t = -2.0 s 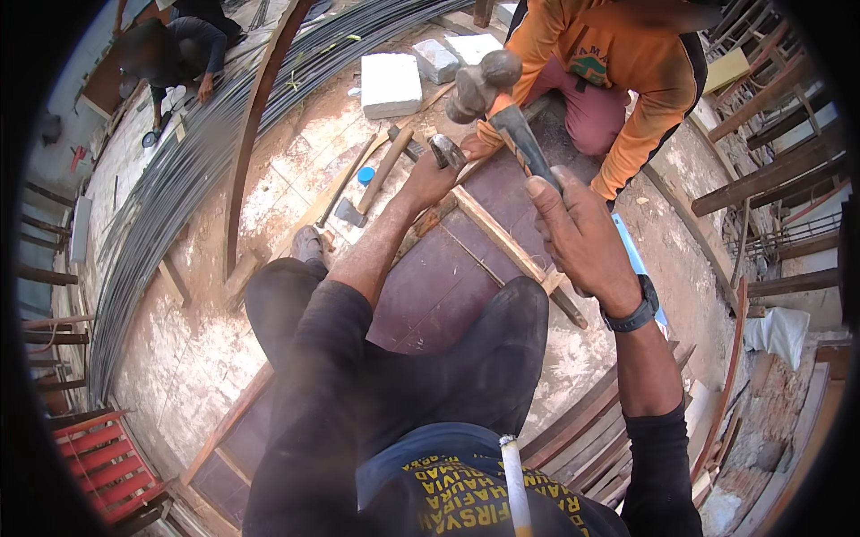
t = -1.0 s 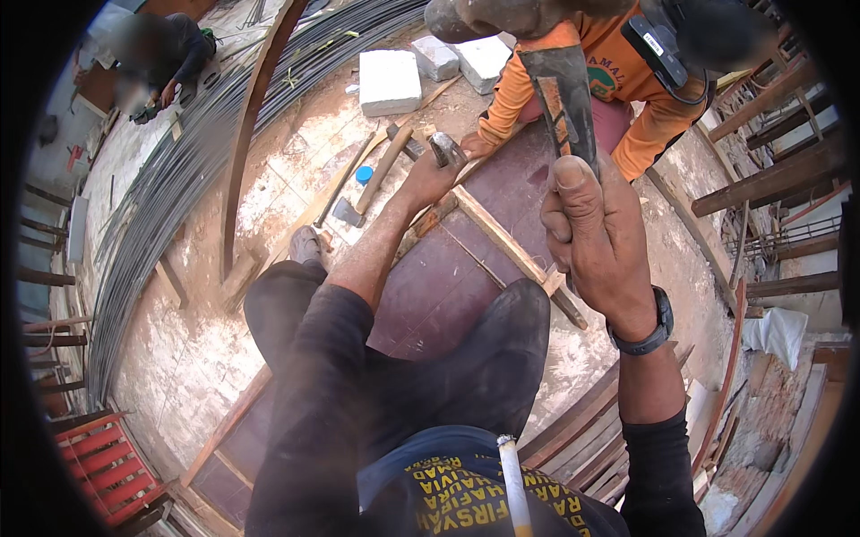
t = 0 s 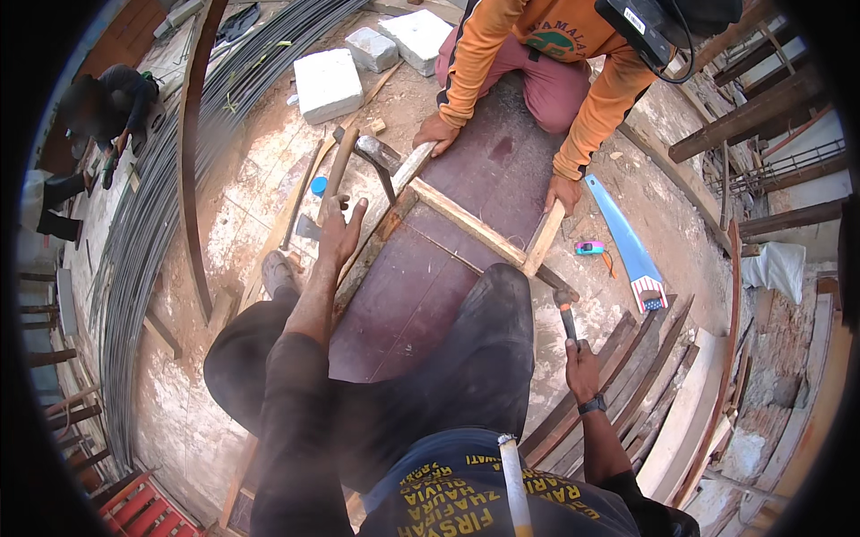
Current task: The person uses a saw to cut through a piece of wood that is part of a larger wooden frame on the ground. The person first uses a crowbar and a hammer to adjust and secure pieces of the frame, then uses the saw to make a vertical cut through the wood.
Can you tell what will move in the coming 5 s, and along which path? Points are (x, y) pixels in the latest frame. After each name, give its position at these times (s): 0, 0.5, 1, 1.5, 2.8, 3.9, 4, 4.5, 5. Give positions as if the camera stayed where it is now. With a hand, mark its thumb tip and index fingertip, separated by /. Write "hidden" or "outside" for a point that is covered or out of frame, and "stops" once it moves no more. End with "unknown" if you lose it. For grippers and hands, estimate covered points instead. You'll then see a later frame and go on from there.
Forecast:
steel rebar crowbar with claw: (383, 169) (383, 169) (394, 163) (352, 156) (359, 169) (335, 176) (344, 180) (389, 166) (389, 170)
pale wooden batten: (400, 177) (345, 209) (330, 202) (334, 207) (327, 213) (322, 226) (322, 221) (327, 215) (329, 211)
left hand: (366, 203)/(346, 199) (355, 230)/(353, 252) (367, 231)/(362, 244) (371, 232)/(361, 257) (370, 230)/(367, 244) (349, 248)/(352, 271) (350, 241)/(354, 265) (354, 238)/(356, 262) (356, 236)/(358, 260)
right hand: (569, 341)/(574, 353) (510, 247)/(528, 223) (368, 158)/(384, 168) (314, 158)/(327, 161) (338, 123)/(361, 145) (290, 130)/(297, 130) (317, 124)/(333, 147) (381, 108)/(396, 131) (371, 124)/(387, 146)

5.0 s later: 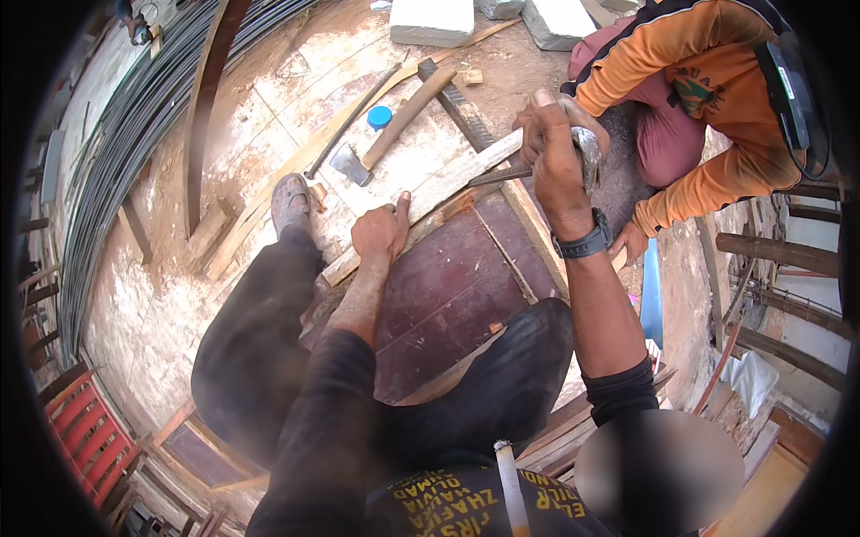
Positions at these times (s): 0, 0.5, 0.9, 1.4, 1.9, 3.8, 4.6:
steel rebar crowbar with claw: (531, 170) (482, 138) (493, 150) (537, 220) (524, 221) (506, 249) (513, 246)
right hand: (531, 97)/(535, 135) (459, 48)/(467, 64) (484, 62)/(488, 97) (549, 204)/(556, 238) (553, 268)/(559, 279) (534, 301)/(535, 323) (551, 303)/(559, 332)

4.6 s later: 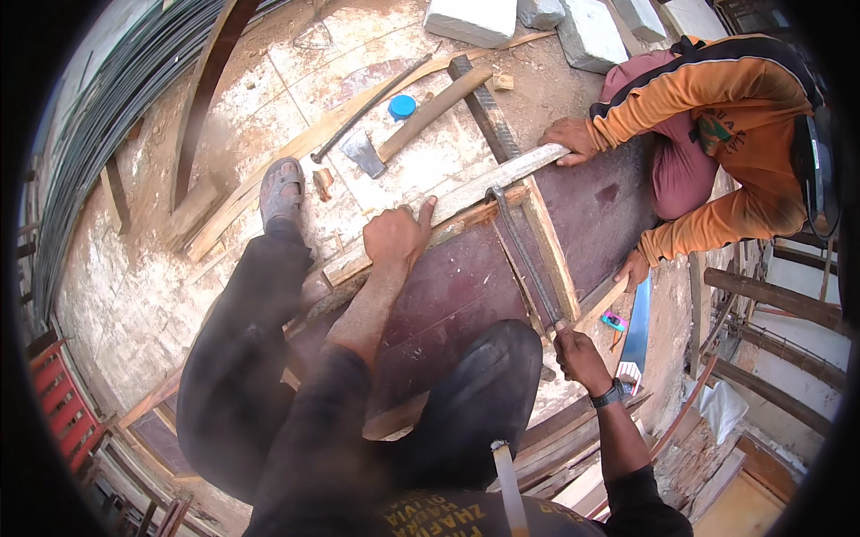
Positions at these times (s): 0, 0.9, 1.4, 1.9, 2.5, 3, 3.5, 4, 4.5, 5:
steel rebar crowbar with claw: (525, 262) (580, 213) (563, 199) (562, 227) (584, 247) (582, 261) (573, 267) (548, 234) (497, 186) (506, 254)
pale wooden batten: (453, 201) (452, 201) (449, 202) (446, 203) (456, 196) (454, 195) (458, 203) (440, 206) (426, 218) (423, 214)
right hand: (558, 323)/(561, 352) (677, 207)/(631, 226) (632, 184)/(610, 210) (657, 259)/(594, 248) (631, 268)/(594, 256) (606, 309)/(590, 308) (607, 330)/(588, 309) (589, 205)/(572, 192) (491, 64)/(489, 104) (545, 174)/(537, 220)

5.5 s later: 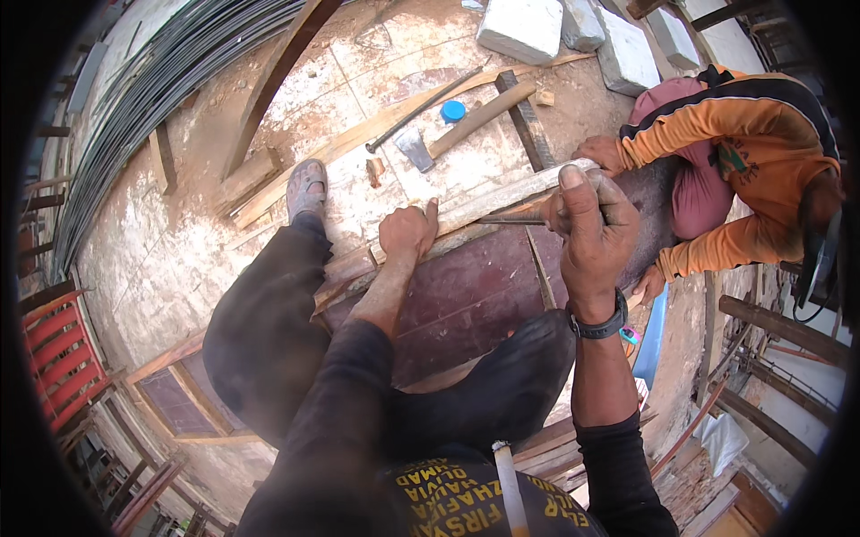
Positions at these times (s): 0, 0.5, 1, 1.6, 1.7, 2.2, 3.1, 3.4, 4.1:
steel rebar crowbar with claw: (537, 219) (508, 166) (586, 219) (568, 173) (570, 166) (536, 114) (625, 305) (591, 325) (596, 328)
pale wooden batten: (473, 208) (471, 201) (510, 209) (541, 180) (547, 170) (525, 124) (564, 215) (545, 227) (564, 238)
left hand: (433, 200)/(415, 225) (427, 205)/(411, 230) (438, 197)/(415, 219) (485, 185)/(467, 204) (485, 186)/(467, 205) (494, 181)/(476, 196) (486, 184)/(462, 200) (479, 188)/(457, 187) (462, 249)/(439, 199)
right hand: (561, 174)/(555, 203) (491, 78)/(503, 108) (611, 161)/(601, 192) (570, 105)/(577, 138) (564, 96)/(569, 126) (487, 17)/(498, 33) (720, 371)/(693, 383) (672, 342)/(651, 359) (657, 336)/(644, 326)

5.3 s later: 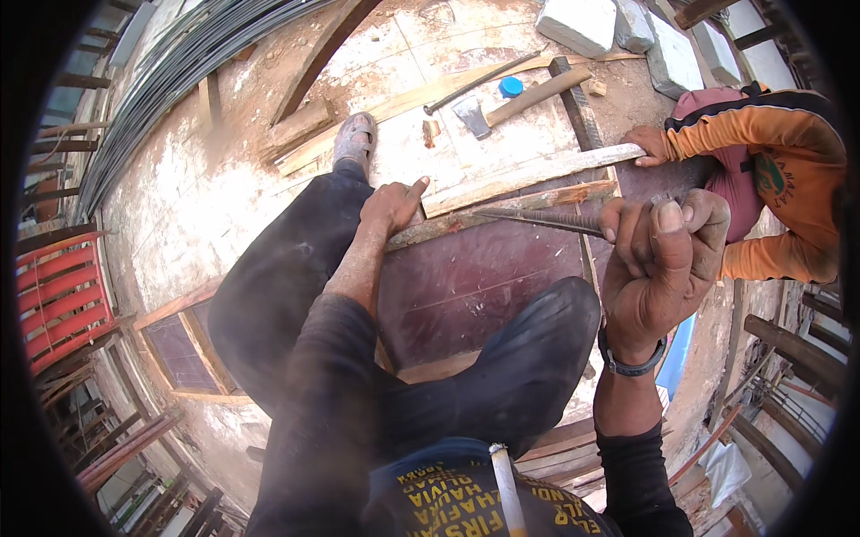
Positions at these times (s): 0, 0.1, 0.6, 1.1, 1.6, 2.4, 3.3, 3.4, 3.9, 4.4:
steel rebar crowbar with claw: (564, 222) (559, 214) (516, 186) (494, 133) (524, 135) (549, 279) (604, 225) (611, 214) (604, 212) (593, 257)
pale wooden batten: (531, 172) (531, 172) (496, 173) (526, 156) (523, 173) (532, 171) (525, 170) (529, 167) stops
left hand: (424, 181)/(403, 200) (425, 180)/(404, 201) (433, 182)/(419, 200) (444, 185)/(419, 199) (443, 179)/(418, 197) (445, 172)/(417, 195) (439, 167)/(416, 188) (446, 164)/(422, 187) (480, 164)/(440, 185) (483, 165)/(442, 185)
right hand: (669, 210)/(682, 218) (661, 202)/(675, 210) (517, 99)/(509, 109) (448, 29)/(472, 55) (504, 39)/(513, 71) (559, 333)/(564, 343) (628, 194)/(628, 235) (633, 182)/(633, 220) (644, 189)/(638, 231) (633, 299)/(623, 317)

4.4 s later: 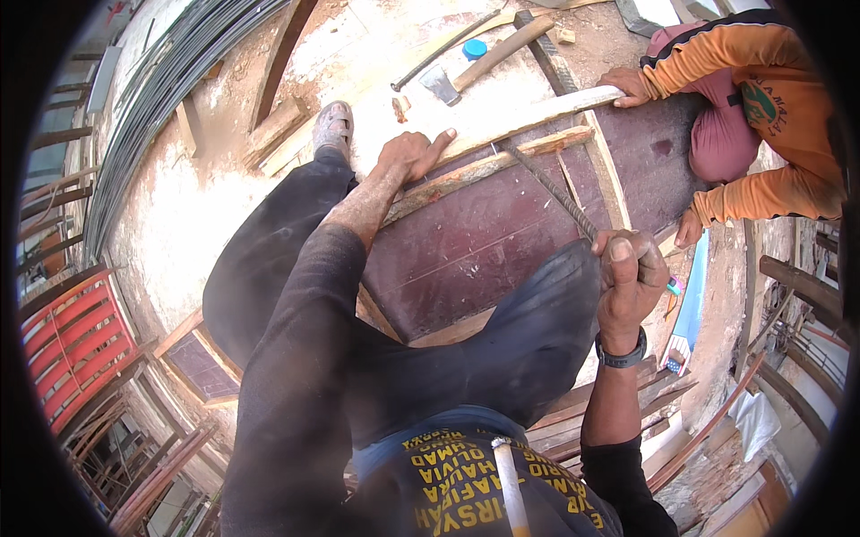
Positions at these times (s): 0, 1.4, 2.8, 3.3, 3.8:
ball-peen hammer with orange and black handle: hidden hidden (576, 338) (677, 310) (766, 328)
steel rebar crowbar with claw: (567, 204) (482, 222) (490, 174) (508, 184) (502, 174)
pale wooden batten: (511, 121) (527, 112) stops
left hand: (456, 131)/(422, 158) (368, 177)/(359, 188) (523, 221)/(497, 209) (525, 210)/(522, 195) (526, 214)/(514, 194)
right hand: (616, 244)/(611, 265) (626, 195)/(622, 233) (553, 352)/(560, 355) (667, 387)/(634, 363) (730, 411)/(693, 377)

